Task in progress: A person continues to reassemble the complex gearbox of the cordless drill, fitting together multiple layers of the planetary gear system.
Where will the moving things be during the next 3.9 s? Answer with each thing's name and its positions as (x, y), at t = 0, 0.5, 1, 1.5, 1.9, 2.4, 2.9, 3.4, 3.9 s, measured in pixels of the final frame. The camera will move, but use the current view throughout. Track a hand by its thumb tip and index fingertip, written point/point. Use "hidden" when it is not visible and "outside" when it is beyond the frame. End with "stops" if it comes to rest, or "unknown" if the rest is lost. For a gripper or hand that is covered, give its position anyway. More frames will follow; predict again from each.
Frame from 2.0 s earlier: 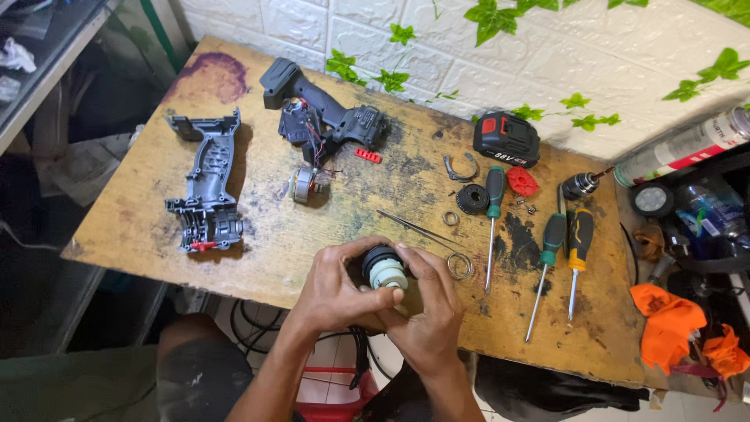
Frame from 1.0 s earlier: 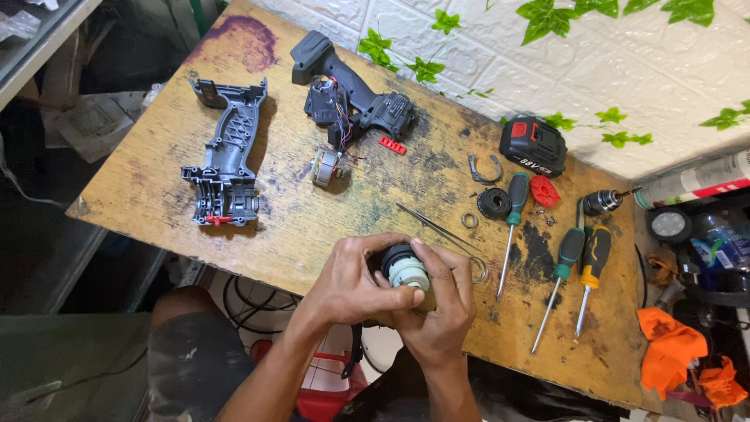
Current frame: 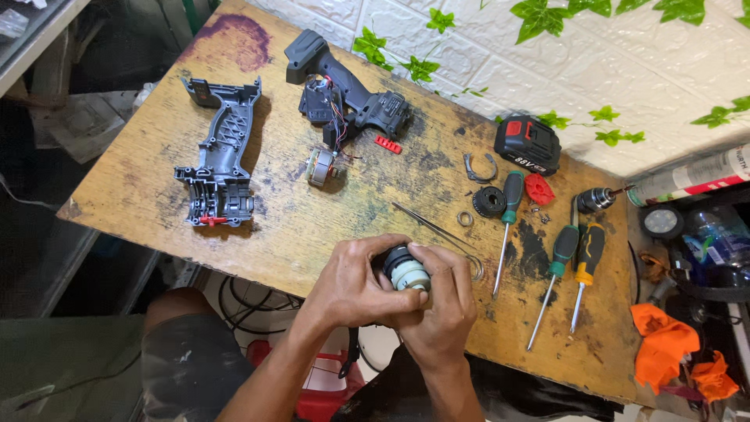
black and pale green drill gearbox: (407, 271) (404, 270) (405, 270) (409, 270) (388, 239) (388, 249) stops
left hand: (416, 296)/(416, 256) (413, 296)/(413, 263) (415, 294)/(408, 272) (419, 293)/(414, 247) (387, 271)/(400, 210) (371, 267)/(405, 224) (372, 266)/(400, 215) (374, 273)/(404, 213) (374, 269)/(403, 210)
right hand: (383, 272)/(415, 248) (383, 273)/(414, 249) (386, 276)/(414, 250) (392, 275)/(419, 251) (405, 280)/(408, 235) (404, 252)/(402, 245) (404, 243)/(388, 238) (382, 277)/(385, 245) (393, 265)/(379, 231)

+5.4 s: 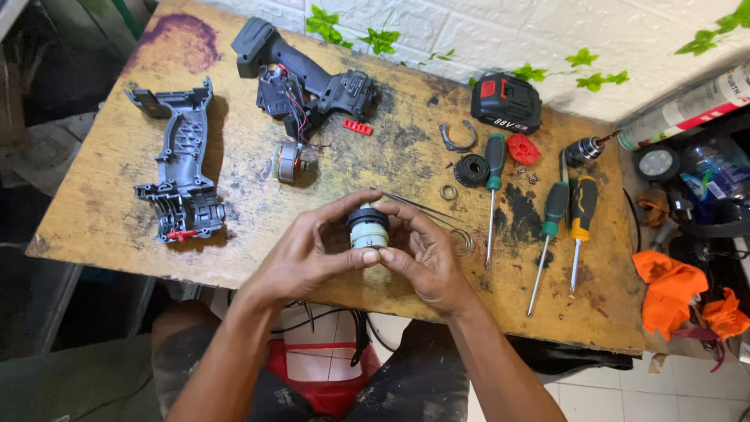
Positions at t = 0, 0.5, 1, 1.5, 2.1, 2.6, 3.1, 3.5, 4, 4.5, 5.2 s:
black and pale green drill gearbox: (368, 229) (367, 229) (357, 226) (352, 221) stops
green-handled flathead screwdriver: (493, 184) (493, 184) (493, 184) (493, 184) (544, 174) (532, 260) (451, 308) (455, 304) (444, 308) (465, 313) (447, 305)
left hand: (378, 262)/(380, 193) (377, 259)/(375, 203) (359, 240)/(360, 197) (354, 240)/(352, 197) (356, 241)/(356, 200) (358, 236)/(359, 199) (358, 238)/(360, 201) (362, 238)/(364, 202) (365, 240)/(367, 205) (356, 233)/(363, 199) (355, 232)/(361, 199)
right hand: (380, 251)/(378, 204) (376, 251)/(376, 200) (370, 252)/(369, 200) (505, 211)/(515, 209) (530, 199)/(580, 176) (498, 239)/(504, 244) (423, 284)/(450, 292) (424, 287)/(444, 291) (409, 291)/(420, 293) (434, 295)/(450, 292) (415, 287)/(433, 289)

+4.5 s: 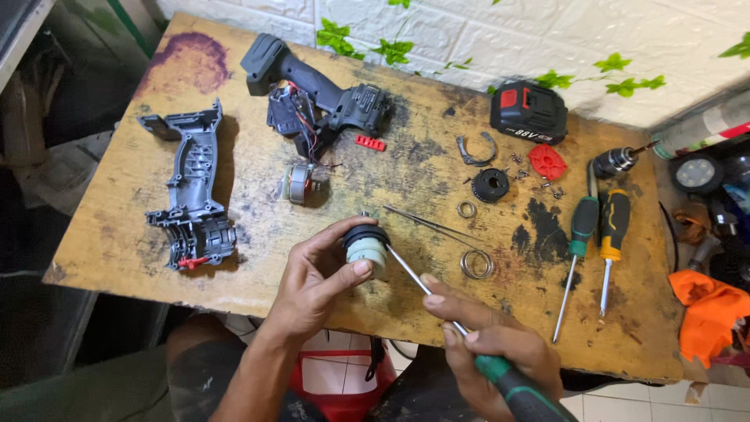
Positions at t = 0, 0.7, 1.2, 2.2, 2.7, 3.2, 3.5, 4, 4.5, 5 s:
black and pale green drill gearbox: (366, 249) (366, 248) (366, 249) (364, 248) (366, 250) (371, 267) (387, 276) (392, 261) (377, 243) (380, 257)
green-handled flathead screwdriver: (487, 362) (468, 353) (474, 348) (507, 355) (541, 310) (420, 277) (430, 275) (421, 250) (501, 237) (483, 230)
left hand: (370, 265)/(376, 225) (368, 263)/(375, 224) (369, 265)/(376, 226) (363, 263)/(372, 225) (362, 268)/(373, 226) (360, 286)/(374, 237) (387, 308)/(392, 254) (404, 287)/(402, 244) (380, 270)/(403, 248) (367, 281)/(405, 261)
right hand: (453, 341)/(471, 341) (432, 332)/(452, 337) (440, 329)/(461, 333) (465, 328)/(498, 335) (516, 306)/(526, 273) (369, 310)/(399, 253) (394, 305)/(408, 255) (406, 276)/(413, 237) (505, 245)/(507, 220) (484, 244)/(486, 217)

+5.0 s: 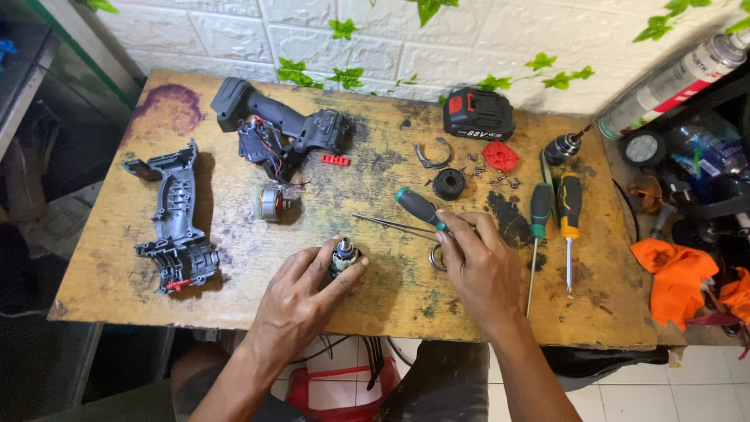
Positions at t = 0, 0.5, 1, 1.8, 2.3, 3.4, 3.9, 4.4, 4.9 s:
black and pale green drill gearbox: (345, 258) (344, 267) (340, 267) (331, 272) (331, 272) (317, 274) (328, 275) (332, 275) (335, 276)
green-handled flathead screwdriver: (443, 225) (438, 213) (424, 225) stops
left hand: (335, 281)/(367, 259) (328, 295)/(365, 267) (343, 290)/(349, 276) (334, 302)/(333, 291) (349, 287)/(318, 260) (318, 287)/(310, 256) (327, 285)/(321, 261) (340, 290)/(323, 260) (342, 287)/(330, 253)
right hand: (442, 236)/(440, 211) (435, 223)/(436, 200) (343, 278)/(337, 252) (334, 286)/(339, 266) (331, 282)/(328, 268) (328, 286)/(324, 265) (342, 285)/(327, 257) (347, 282)/(331, 259) (352, 286)/(332, 258)

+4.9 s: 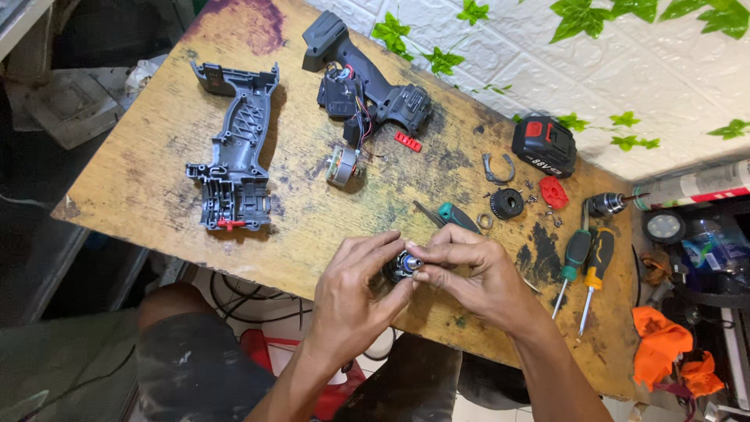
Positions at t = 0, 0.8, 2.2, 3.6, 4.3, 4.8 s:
left hand: (411, 279)/(406, 240) (415, 276)/(406, 237) (406, 281)/(395, 236) (395, 272)/(393, 237) (413, 287)/(396, 242) (411, 282)/(387, 254)
right hand: (417, 279)/(406, 246) (415, 272)/(413, 254) (405, 269)/(412, 257) (410, 270)/(414, 259) (408, 274)/(412, 259) (405, 274)/(408, 263)

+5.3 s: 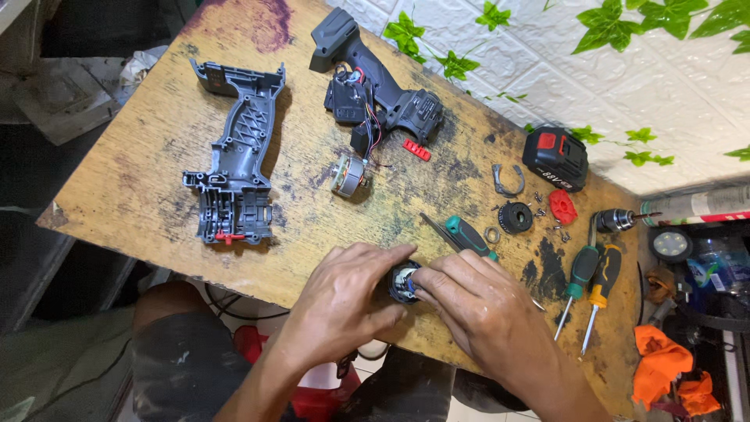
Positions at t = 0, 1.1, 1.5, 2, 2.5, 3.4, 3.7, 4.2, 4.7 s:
black and pale green drill gearbox: (405, 282) (408, 270) (415, 232) (421, 236) (420, 236) (418, 236) stops
left hand: (400, 313)/(410, 246) (395, 289)/(409, 229) (407, 258)/(410, 195) (428, 232)/(431, 224) (427, 232)/(425, 227) (430, 233)/(420, 193) (432, 232)/(426, 195) stops
right hand: (416, 297)/(416, 279) (427, 292)/(431, 257) (445, 246)/(428, 214) (445, 247)/(429, 216) (444, 247)/(428, 211) (397, 249)/(437, 196) (395, 247)/(433, 201) (396, 249)/(430, 210) (392, 248)/(423, 214)

